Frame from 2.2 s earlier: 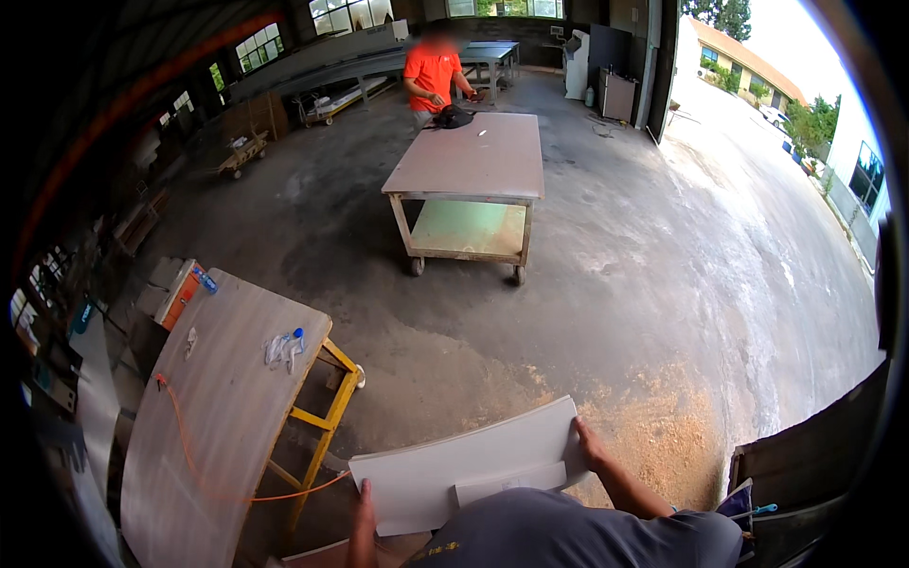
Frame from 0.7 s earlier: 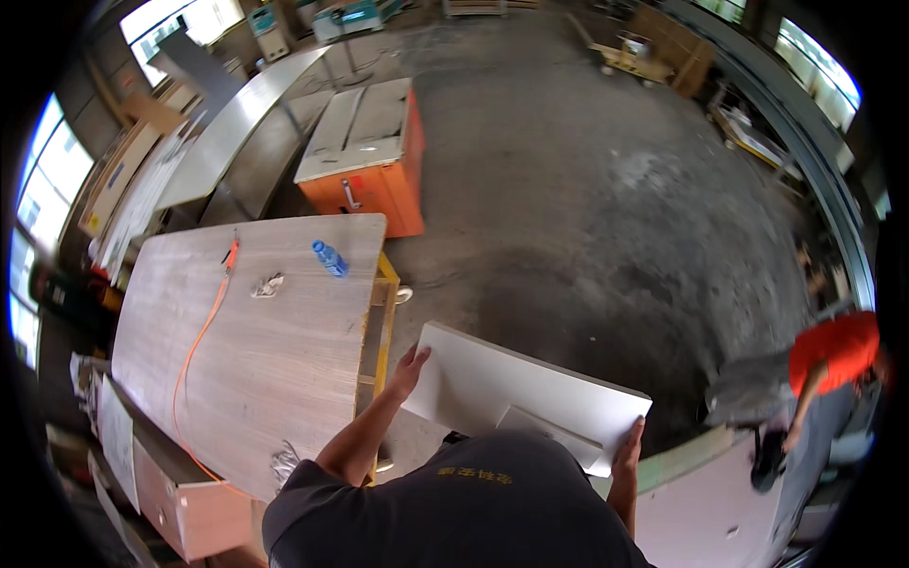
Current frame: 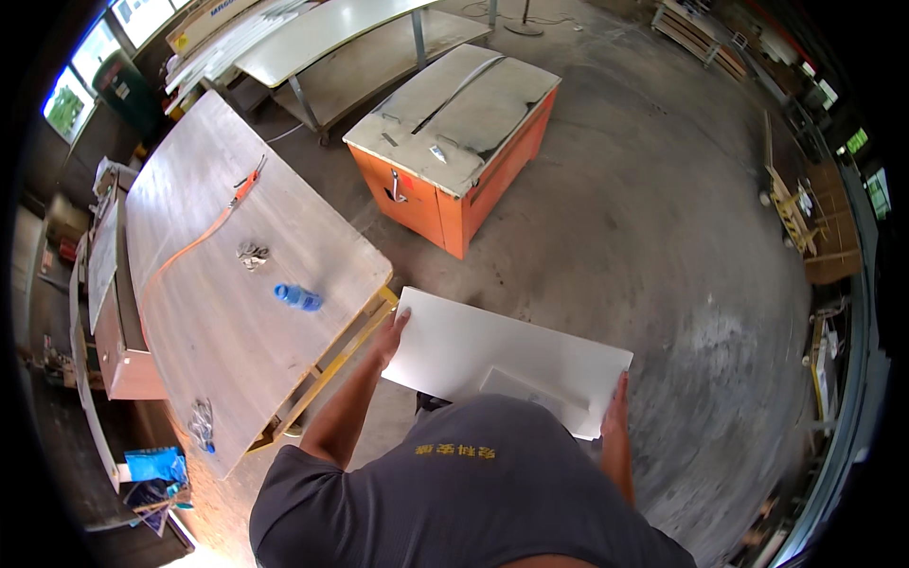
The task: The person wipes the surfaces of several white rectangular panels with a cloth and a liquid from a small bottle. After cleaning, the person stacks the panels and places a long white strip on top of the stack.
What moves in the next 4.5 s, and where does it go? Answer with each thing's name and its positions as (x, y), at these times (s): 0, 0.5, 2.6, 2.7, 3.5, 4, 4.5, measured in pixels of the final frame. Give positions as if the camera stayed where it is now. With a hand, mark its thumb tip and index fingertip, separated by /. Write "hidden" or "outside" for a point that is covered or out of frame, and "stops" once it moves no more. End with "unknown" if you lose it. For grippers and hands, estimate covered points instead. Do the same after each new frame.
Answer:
large white panel stack: (504, 361) (502, 199) (460, 130) (460, 130) (461, 130) (466, 138) (457, 127)
narrow white labeled panels: (534, 398) (542, 225) (483, 141) (483, 141) (482, 139) (493, 157) (479, 137)
left hand: (406, 309)/(408, 307) (422, 163)/(420, 176) (420, 138)/(400, 147) (420, 138)/(401, 148) (421, 137)/(406, 153) (522, 170)/(515, 193) (427, 137)/(409, 155)
right hand: (626, 375)/(615, 371) (612, 207)/(595, 223) (460, 116)/(456, 119) (459, 115)/(456, 119) (473, 113)/(466, 118) (525, 133)/(520, 140) (454, 98)/(451, 108)

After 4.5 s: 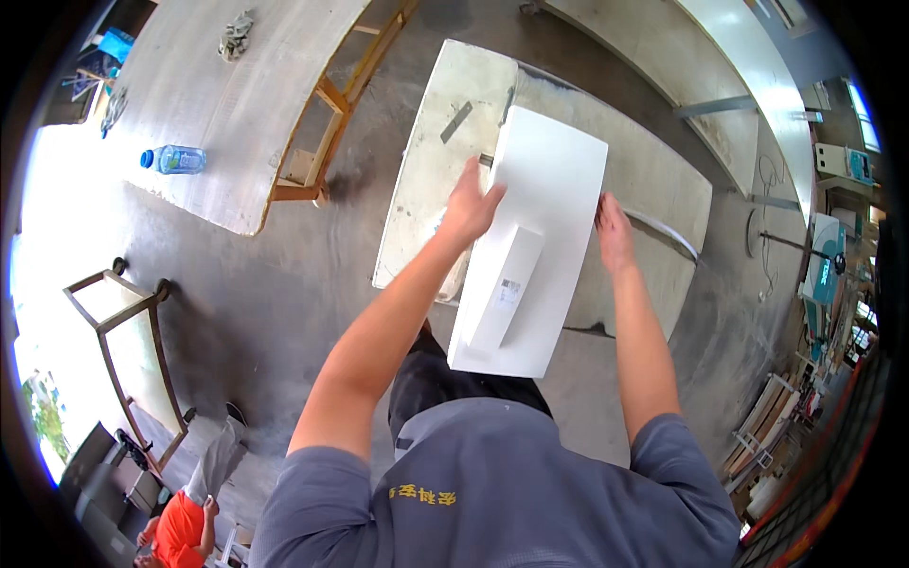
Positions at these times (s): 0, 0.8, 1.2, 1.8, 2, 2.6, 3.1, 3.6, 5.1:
large white panel stack: (531, 239) (522, 243) (486, 240) (486, 242) (484, 249) (531, 258) (531, 258) (531, 258) (520, 264)
long white plastic strap: (662, 229) (662, 229) (656, 224) (651, 226) (648, 227) (683, 120) (692, 175) (703, 101) (598, 134)
left hand: (499, 191)/(468, 164) (459, 214)/(439, 196) (445, 330)/(436, 321) (443, 333)/(433, 320) (444, 339)/(433, 325) (485, 86)/(480, 78) (310, 74)/(310, 70) (456, 136)/(458, 134) (464, 338)/(452, 318)
right hand: (608, 208)/(596, 200) (630, 216)/(628, 212) (657, 218)/(649, 227) (645, 218)/(642, 226) (663, 227)/(660, 227) (665, 142)/(661, 135) (783, 254)/(783, 243) (784, 263)/(781, 249) (635, 147)/(637, 138)

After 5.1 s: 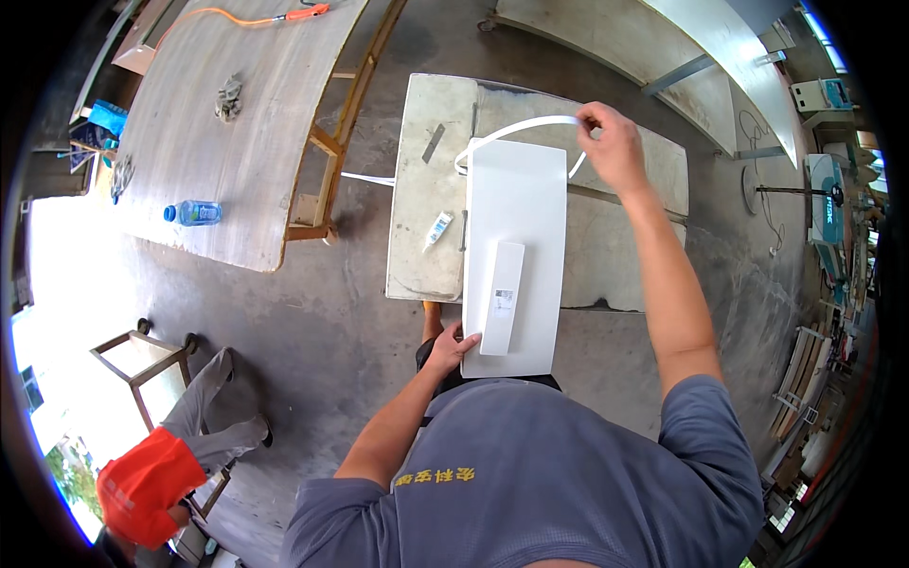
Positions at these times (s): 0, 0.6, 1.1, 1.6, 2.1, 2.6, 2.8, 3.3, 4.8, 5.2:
narrow white labeled panels: (503, 297) (503, 297) (503, 297) (503, 297) (523, 318) (516, 352) (512, 354) (519, 326) (504, 309) (475, 323)
long white plastic strap: (533, 122) (506, 166) (524, 167) stops
left hand: (479, 337)/(466, 322) (478, 334)/(464, 318) (478, 337)/(465, 321) (473, 326)/(444, 298) (493, 349)/(518, 317) (458, 369)/(445, 352) (463, 370)/(448, 362) (475, 351)/(469, 339) (467, 341)/(462, 320) (462, 364)/(441, 365)
right hand: (582, 126)/(581, 118) (539, 169)/(545, 149) (546, 341)/(552, 333) (543, 338)/(545, 328) (559, 332)/(540, 330) (550, 353)/(565, 327) (547, 354)/(557, 332) (569, 317)/(572, 301) (569, 296)/(570, 291) (539, 343)/(544, 330)

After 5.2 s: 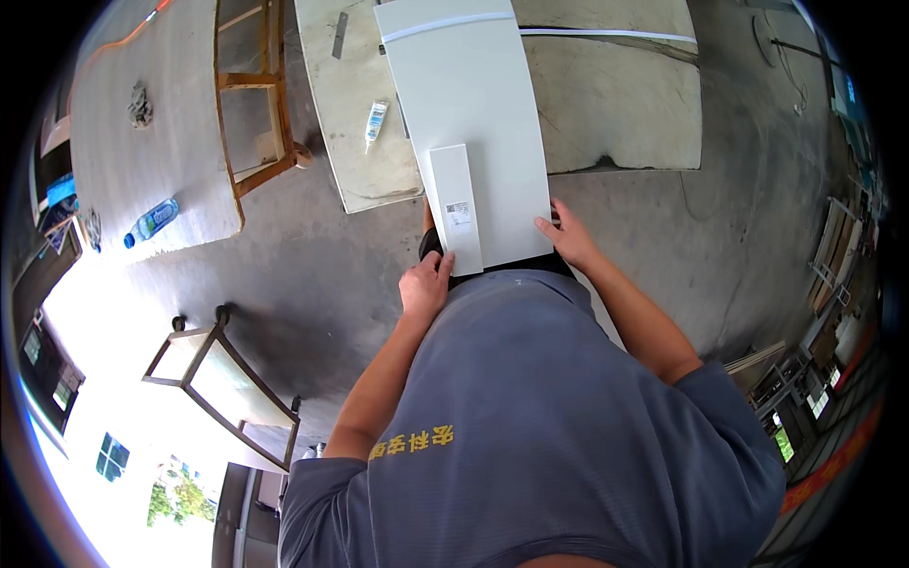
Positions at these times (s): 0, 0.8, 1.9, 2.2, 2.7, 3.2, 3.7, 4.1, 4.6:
large white panel stack: (473, 131) (493, 106) (445, 26) (444, 24) (440, 26) (450, 18) stops
narrow white labeled panels: (456, 210) (486, 190) (417, 82) (407, 85) (405, 92) (411, 83) stops
long white plastic strap: (608, 33) (608, 33) (608, 33) (600, 36) (599, 45) hidden outside outside outside
left hand: (453, 259)/(433, 264) (477, 237)/(452, 216) (441, 156)/(402, 101) (428, 160)/(394, 108) (418, 165)/(396, 112) (433, 120)/(415, 54) (206, 95)/(210, 93) (261, 83)/(265, 83) (322, 55)/(326, 52)
right hand: (537, 218)/(543, 201) (557, 211)/(553, 198) (537, 60)/(532, 52) (621, 23)/(621, 32) (639, 40)/(642, 46) outside outside unknown

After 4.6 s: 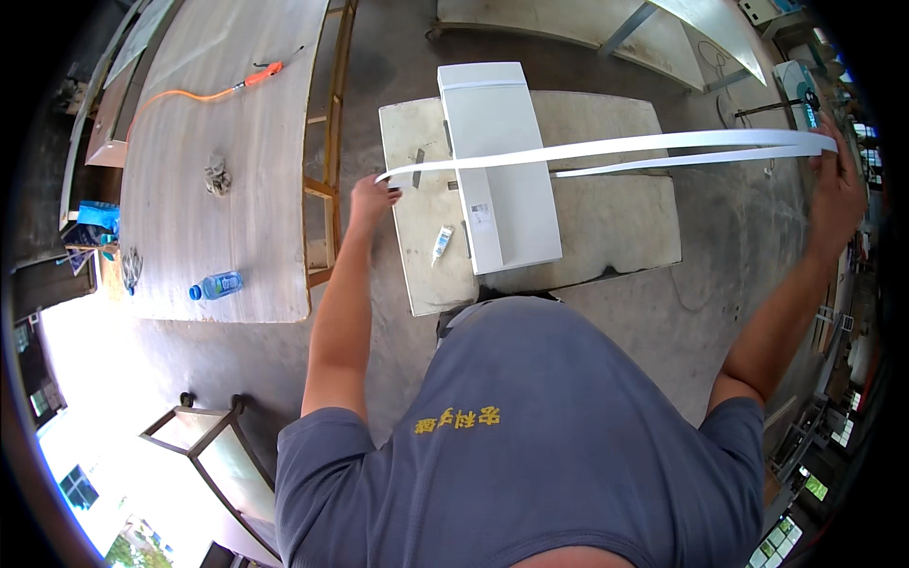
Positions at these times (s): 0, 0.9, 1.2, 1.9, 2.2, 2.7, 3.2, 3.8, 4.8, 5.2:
long white plastic strap: (604, 145) (627, 112) (624, 140) (611, 132) (551, 153) (476, 152) (483, 163) (501, 146) stops
flat metal blade: (418, 166) (418, 166) (418, 166) (418, 166) (418, 166) (418, 166) (418, 166) (407, 171) (466, 177) (505, 162)
left hand: (391, 182)/(393, 180) (438, 187)/(432, 188) (447, 197)/(438, 199) (443, 192)/(438, 193) (461, 221)/(448, 223) (479, 241)/(466, 240) (474, 248)/(459, 250) (405, 193)/(369, 194) (449, 198)/(456, 197) (494, 224)/(486, 218)
right hand: (821, 137)/(821, 115) (782, 128)/(779, 102) (774, 130)/(768, 99) (750, 126)/(743, 92) (669, 119)/(663, 100) (544, 140)/(535, 132) (518, 172)/(508, 169) (496, 239)/(512, 199) (474, 232)/(495, 192) (511, 176)/(505, 181)

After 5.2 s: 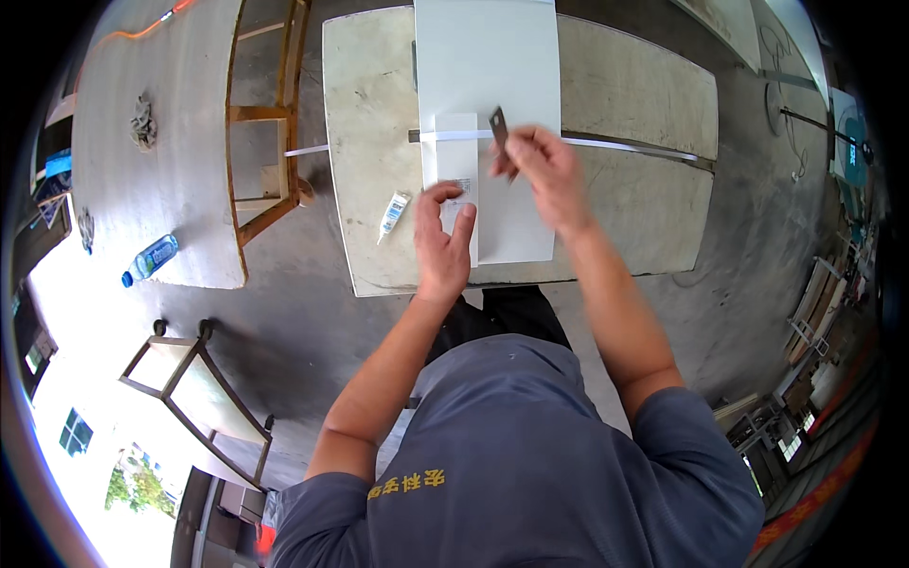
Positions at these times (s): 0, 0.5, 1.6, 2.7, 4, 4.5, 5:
flat metal blade: (501, 136) (464, 114) (437, 124) (430, 153) (459, 115) (451, 199) (459, 170)
left hand: (471, 206)/(463, 192) (478, 223)/(453, 182) (479, 223)/(454, 181) (433, 268)/(403, 235) (384, 268)/(364, 242) stops
right hand: (509, 148)/(499, 152) (488, 119)/(491, 119) (458, 118)/(459, 118) (457, 176)/(464, 177) (484, 112)/(484, 112) (484, 183)/(489, 184) (486, 191)/(497, 193)

